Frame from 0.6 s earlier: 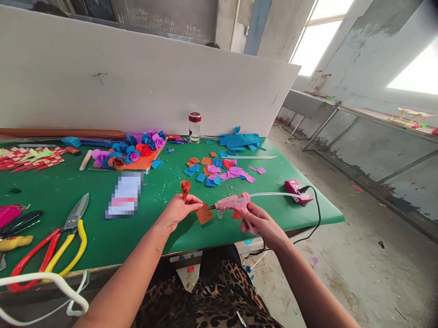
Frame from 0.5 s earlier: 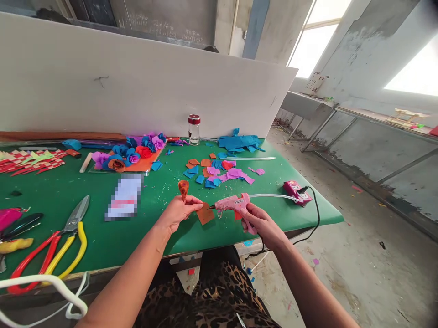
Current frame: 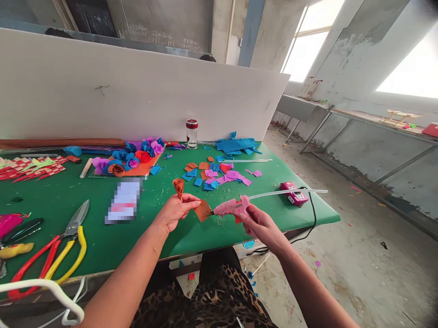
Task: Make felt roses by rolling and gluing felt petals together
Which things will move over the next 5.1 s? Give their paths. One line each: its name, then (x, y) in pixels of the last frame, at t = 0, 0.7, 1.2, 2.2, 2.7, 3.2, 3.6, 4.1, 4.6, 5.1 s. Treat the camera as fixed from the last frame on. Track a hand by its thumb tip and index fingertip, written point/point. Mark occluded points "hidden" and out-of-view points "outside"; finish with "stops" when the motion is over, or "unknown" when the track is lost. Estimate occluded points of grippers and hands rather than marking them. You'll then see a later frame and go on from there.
pink hot glue gun: (235, 208) (247, 189) (245, 184) stops
brown felt petal: (203, 210) (201, 198) (192, 172) (187, 179) (187, 183) (197, 181) (206, 171) (211, 166) (211, 168) (208, 168)
brown rolled felt rosebud: (179, 186) (177, 173) (163, 150) (166, 157) (167, 158) (179, 158) (188, 157) (201, 162) (206, 163) (205, 163)
left hand: (203, 203)/(198, 204) (202, 190)/(197, 192) (189, 164)/(187, 166) (188, 172)/(187, 175) (187, 175)/(186, 177) unknown
right hand: (240, 212)/(240, 219) (248, 189)/(252, 197) (223, 169)/(219, 173) (190, 185)/(194, 184) (200, 173)/(196, 172) (200, 175)/(200, 182) (212, 166)/(209, 170) (217, 163)/(215, 167) (214, 164)/(213, 170) (213, 165)/(212, 171)

